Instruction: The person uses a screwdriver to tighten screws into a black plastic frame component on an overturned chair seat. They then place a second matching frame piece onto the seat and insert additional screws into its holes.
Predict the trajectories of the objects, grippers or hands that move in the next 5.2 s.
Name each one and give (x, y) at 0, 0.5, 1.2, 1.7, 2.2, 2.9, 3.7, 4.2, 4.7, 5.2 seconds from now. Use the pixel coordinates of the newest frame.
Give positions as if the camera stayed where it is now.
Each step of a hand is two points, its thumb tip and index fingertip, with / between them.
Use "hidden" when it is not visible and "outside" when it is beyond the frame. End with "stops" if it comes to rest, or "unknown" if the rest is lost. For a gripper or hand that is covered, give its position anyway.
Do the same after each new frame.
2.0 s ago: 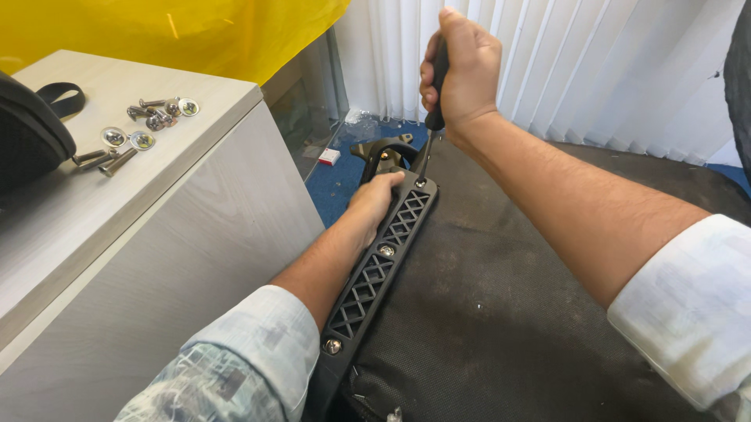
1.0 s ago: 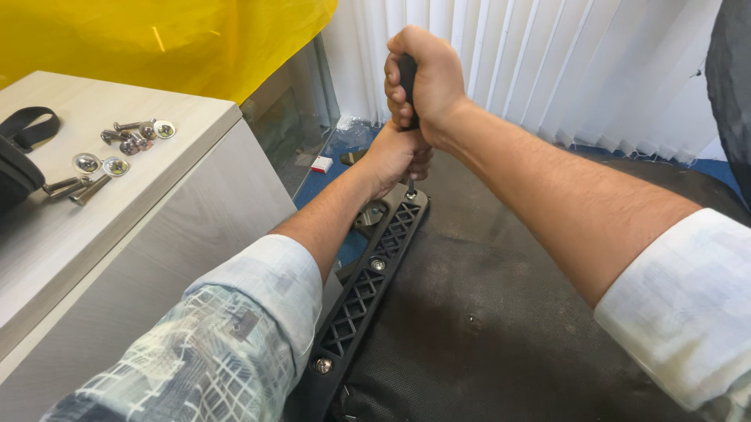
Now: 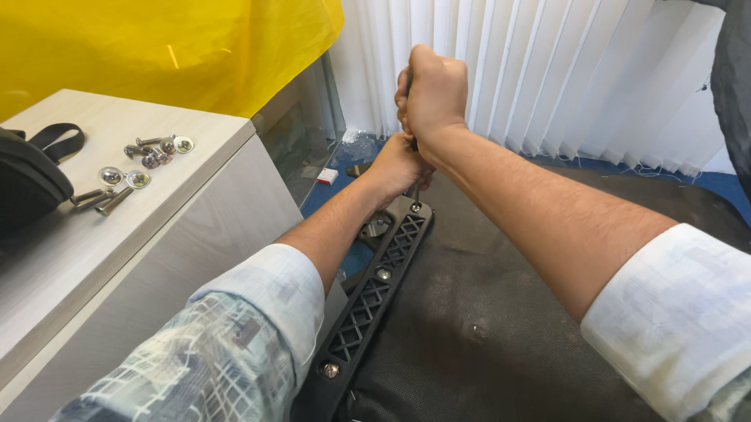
black-handled screwdriver: (414, 141) (408, 134) (483, 266) (433, 287) (416, 290) (398, 316) stops
black plastic lattice armrest frame: (374, 178) (374, 178) (374, 178) (374, 178) (374, 178) (374, 178) (379, 156) (386, 151) (387, 136) (390, 132)
left hand: (441, 156)/(433, 153) (433, 186)/(430, 168) (418, 255)/(376, 206) (390, 252)/(374, 231) (386, 243)/(380, 231) (369, 196)/(360, 196) (389, 166)/(368, 154) (385, 180)/(371, 178) (378, 159)/(363, 152) (390, 151)/(378, 153)
right hand: (420, 56)/(415, 85) (373, 127)/(386, 134) (443, 252)/(443, 239) (423, 266)/(447, 228) (413, 266)/(441, 230) (416, 220)/(437, 208) (424, 166)/(428, 182) (423, 170)/(425, 183) (420, 172)/(422, 181) (439, 143)/(421, 162)

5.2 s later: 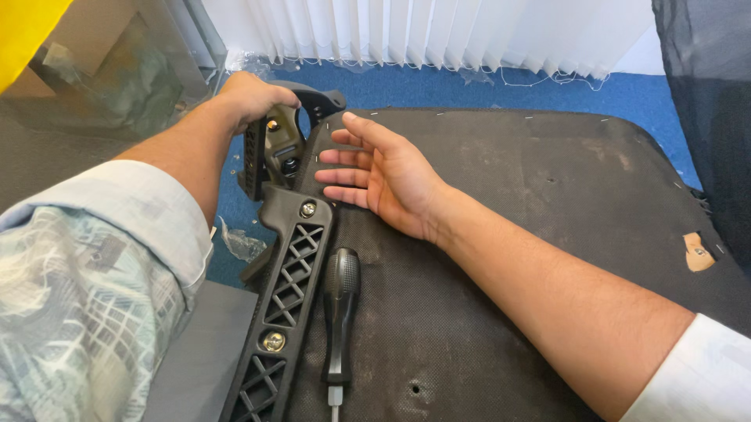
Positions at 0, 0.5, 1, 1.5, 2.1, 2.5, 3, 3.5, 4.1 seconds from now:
black plastic lattice armrest frame: (268, 115) (265, 90) (244, 102) (256, 80) (300, 52) (422, 63) (719, 192) outside outside
left hand: (295, 105)/(278, 107) (279, 61)/(264, 66) (246, 105)/(233, 88) (221, 76)/(237, 73) (271, 59)/(286, 41) (356, 49)/(370, 26) (549, 191)/(610, 159) outside (636, 211)/(654, 217)
right hand: (353, 117)/(334, 138) (350, 125)/(327, 141) (349, 128)/(324, 143) (351, 130)/(327, 146) (407, 106)/(389, 117) (524, 100)/(495, 124) outside/(729, 121) outside outside

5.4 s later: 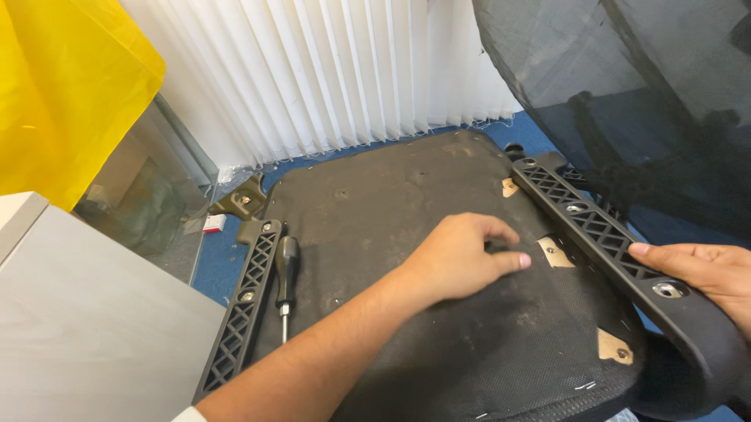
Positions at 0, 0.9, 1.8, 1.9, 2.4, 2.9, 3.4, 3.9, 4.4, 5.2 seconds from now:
black plastic lattice armrest frame: (604, 240) (561, 259) (566, 238) (566, 234) (571, 250) (567, 240) (569, 235) (579, 246) stops
left hand: (525, 261)/(511, 238) (579, 314)/(550, 257) (267, 252)/(278, 272) (267, 251)/(279, 268) (267, 251)/(276, 267) (275, 254)/(249, 251) (294, 254)/(252, 222) (509, 289)/(496, 242) (565, 291)/(624, 265) (605, 336)/(619, 272)
right hand: (636, 252)/(616, 281) (598, 270)/(605, 286) (588, 243)/(571, 269) (585, 241)/(568, 271) (619, 268)/(609, 273) (593, 275)/(620, 279) (603, 276)/(620, 277) (606, 332)/(639, 312) (639, 371)/(660, 332) (563, 193)/(569, 224)

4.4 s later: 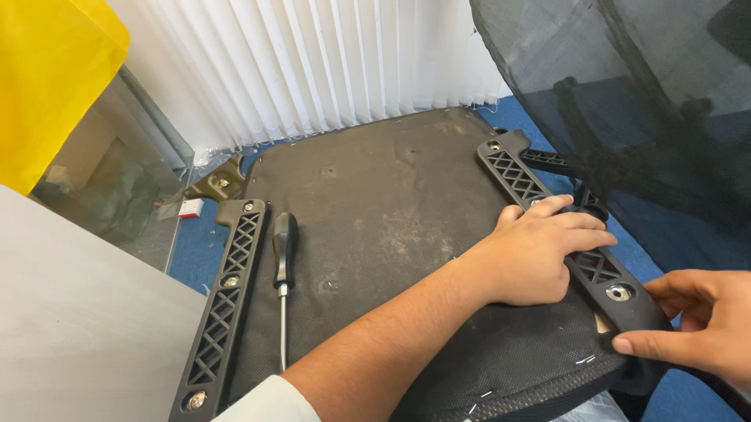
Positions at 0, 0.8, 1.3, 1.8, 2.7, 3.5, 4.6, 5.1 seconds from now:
black plastic lattice armrest frame: (569, 229) (575, 228) (578, 236) (591, 245) (593, 242) (595, 243) (601, 228) (588, 233)
left hand: (556, 272)/(615, 244) (596, 313)/(611, 250) (605, 316)/(605, 277) (613, 313)/(610, 281) (619, 311)/(617, 279) (632, 329)/(628, 298) (638, 297)/(641, 273) (603, 291)/(622, 276)
right hand: (625, 348)/(645, 310) (555, 174)/(559, 206) (505, 188)/(550, 195) (518, 205)/(569, 213) (539, 203)/(580, 198) (566, 209)/(586, 213) (578, 205)/(591, 194) (578, 206)/(587, 203)

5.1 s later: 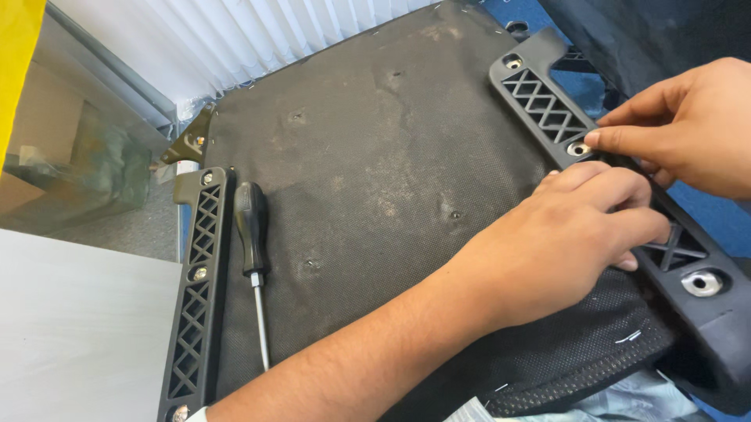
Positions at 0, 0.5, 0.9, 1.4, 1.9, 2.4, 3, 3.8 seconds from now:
black plastic lattice armrest frame: (610, 176) (610, 186) (606, 177) (585, 196) (597, 186) (604, 191) (605, 183) (591, 170)
left hand: (631, 260)/(658, 239) outside/(663, 243) (722, 383)/(643, 262) (656, 380)/(619, 272) outside/(646, 260) (635, 411)/(653, 264) (636, 404)/(653, 262) (643, 398)/(654, 252)
right hand: (596, 137)/(608, 130) (620, 140)/(584, 223) (613, 146)/(572, 213) (604, 152)/(569, 182) (612, 170)/(595, 146) (627, 174)/(610, 149) (629, 143)/(607, 133) (598, 126)/(580, 108)

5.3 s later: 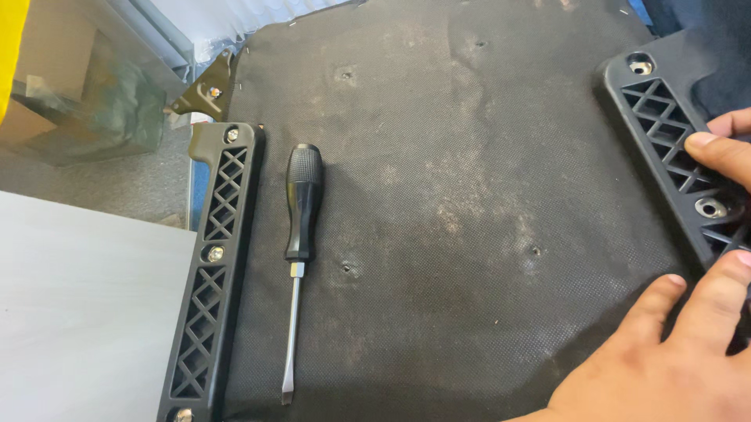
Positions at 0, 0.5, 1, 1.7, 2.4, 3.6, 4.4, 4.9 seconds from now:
black plastic lattice armrest frame: (698, 193) (694, 171) (716, 209) outside outside outside (717, 255) (724, 245)
left hand: outside outside/(749, 332) outside outside outside outside outside outside
right hand: (693, 149)/(695, 147) (696, 141)/(693, 153) (713, 152)/(707, 144) (734, 154)/(724, 147) (740, 157)/(736, 153) (659, 149)/(665, 135) (637, 105)/(634, 77) (712, 99)/(714, 75)

